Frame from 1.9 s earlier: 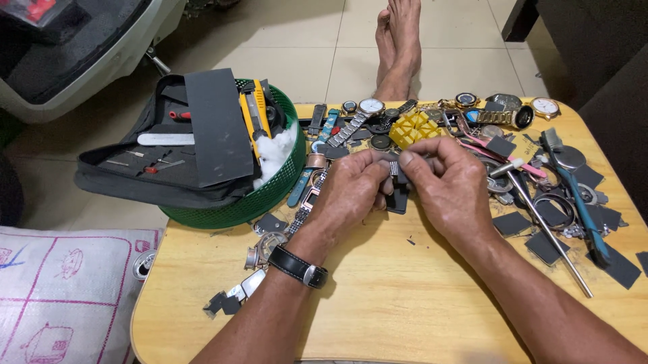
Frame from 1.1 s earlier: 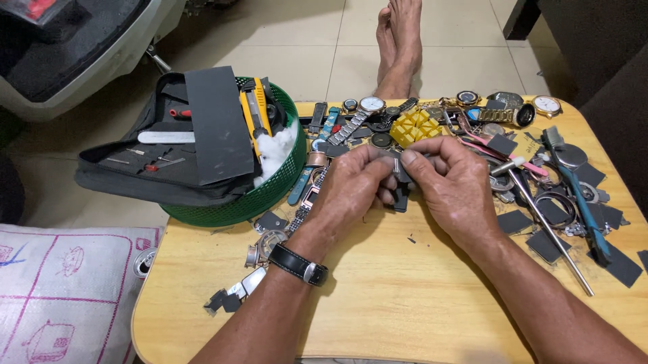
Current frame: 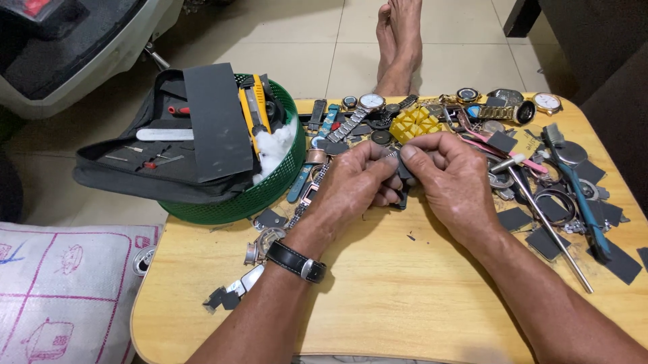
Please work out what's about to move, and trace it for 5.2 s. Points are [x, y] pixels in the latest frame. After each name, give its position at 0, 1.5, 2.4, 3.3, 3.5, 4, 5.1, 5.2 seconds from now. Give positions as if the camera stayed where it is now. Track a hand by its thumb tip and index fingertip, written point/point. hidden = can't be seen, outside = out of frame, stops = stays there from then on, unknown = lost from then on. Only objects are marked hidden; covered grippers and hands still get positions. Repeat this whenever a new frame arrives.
silver metal link watch band: [393, 157] [396, 162] [392, 159] [395, 161] [393, 161] [393, 164] stops
left hand: [390, 162]/[394, 163] [386, 161]/[395, 163] [381, 155]/[390, 165] [387, 163]/[396, 177] [383, 160]/[394, 172] [387, 165]/[395, 173] [385, 172]/[395, 181] [384, 167]/[395, 170]

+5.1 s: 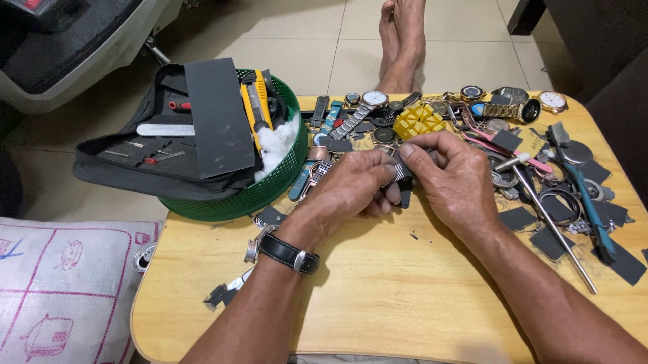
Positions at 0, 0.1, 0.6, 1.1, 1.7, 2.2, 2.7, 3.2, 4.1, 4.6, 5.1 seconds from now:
left hand: [387, 171]/[397, 179] [386, 166]/[397, 169] [385, 164]/[392, 167] [382, 162]/[390, 173] [386, 167]/[395, 177] [386, 164]/[393, 173] [390, 169]/[395, 157] [387, 171]/[389, 149] stops

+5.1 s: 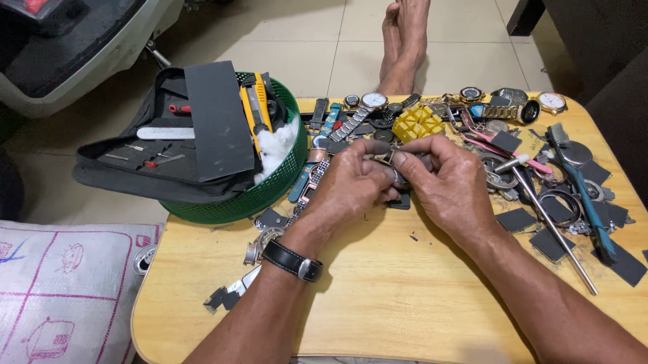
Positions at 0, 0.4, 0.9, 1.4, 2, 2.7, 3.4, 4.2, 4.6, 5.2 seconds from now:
small folded gray sandpaper piece: [401, 177] [403, 179] [400, 176] [404, 175] [403, 170] [402, 174] [403, 171] [403, 170] [401, 175] [407, 160]
left hand: [387, 179]/[386, 151] [385, 178]/[387, 148] [380, 175]/[380, 147] [387, 170]/[393, 151] [386, 170]/[388, 148] [390, 172]/[393, 151] [385, 174]/[389, 151] [382, 175]/[394, 150] [387, 172]/[391, 147] [396, 177]/[402, 167]
right hand: [400, 159]/[402, 151] [402, 155]/[405, 151] [398, 157]/[400, 148] [400, 155]/[404, 148] [403, 150]/[410, 141] [402, 156]/[407, 148] [402, 151]/[409, 142] [401, 153]/[407, 145] [398, 158]/[406, 149] [415, 150]/[426, 135]

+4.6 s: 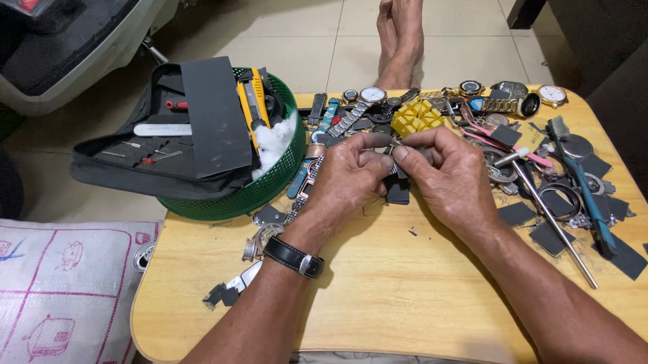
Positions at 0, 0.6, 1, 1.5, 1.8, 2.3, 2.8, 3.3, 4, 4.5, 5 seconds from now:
silver metal link watch band: [392, 166] [401, 163] [397, 161] [403, 157] [398, 157] [398, 163] [398, 164] [396, 164] [399, 167] [398, 165] [398, 159]
small folded gray sandpaper piece: [400, 170] [406, 155] [403, 156] [407, 150] [405, 159] [400, 154] [399, 155] [400, 160] [401, 156] [404, 155] [407, 156]
dark rounded rectangular pad: [398, 192] [391, 203] [384, 214] stops
left hand: [385, 166]/[389, 142] [395, 172]/[401, 161] [394, 164]/[407, 173] [394, 162]/[404, 169] [391, 161]/[403, 168] [387, 165]/[397, 177] [390, 168]/[398, 178] [388, 163]/[400, 172] [390, 164]/[401, 175] [389, 160]/[398, 170] [386, 156]/[397, 165]
right hand: [397, 152]/[404, 143] [414, 144]/[425, 129] [408, 143]/[415, 133] [412, 139]/[417, 133] [412, 139]/[418, 135] [405, 145]/[414, 136] [403, 148]/[410, 139] [406, 145]/[413, 137] [404, 144]/[411, 136] [413, 141]/[421, 139] [406, 146]/[413, 134]

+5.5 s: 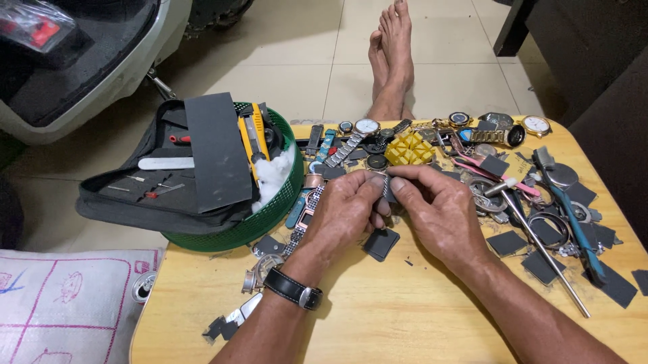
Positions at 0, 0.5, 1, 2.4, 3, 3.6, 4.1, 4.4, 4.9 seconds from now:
small folded gray sandpaper piece: [390, 191] [393, 184] [389, 188] [403, 175] [397, 197] [394, 199] [395, 198] stops
right hand: [394, 185]/[388, 172] [397, 180]/[390, 170] [394, 183]/[389, 171] [410, 170]/[409, 153] [400, 186]/[390, 171] [394, 183]/[399, 176] [397, 181]/[399, 175] [400, 176]/[404, 171] [399, 176]/[402, 171]

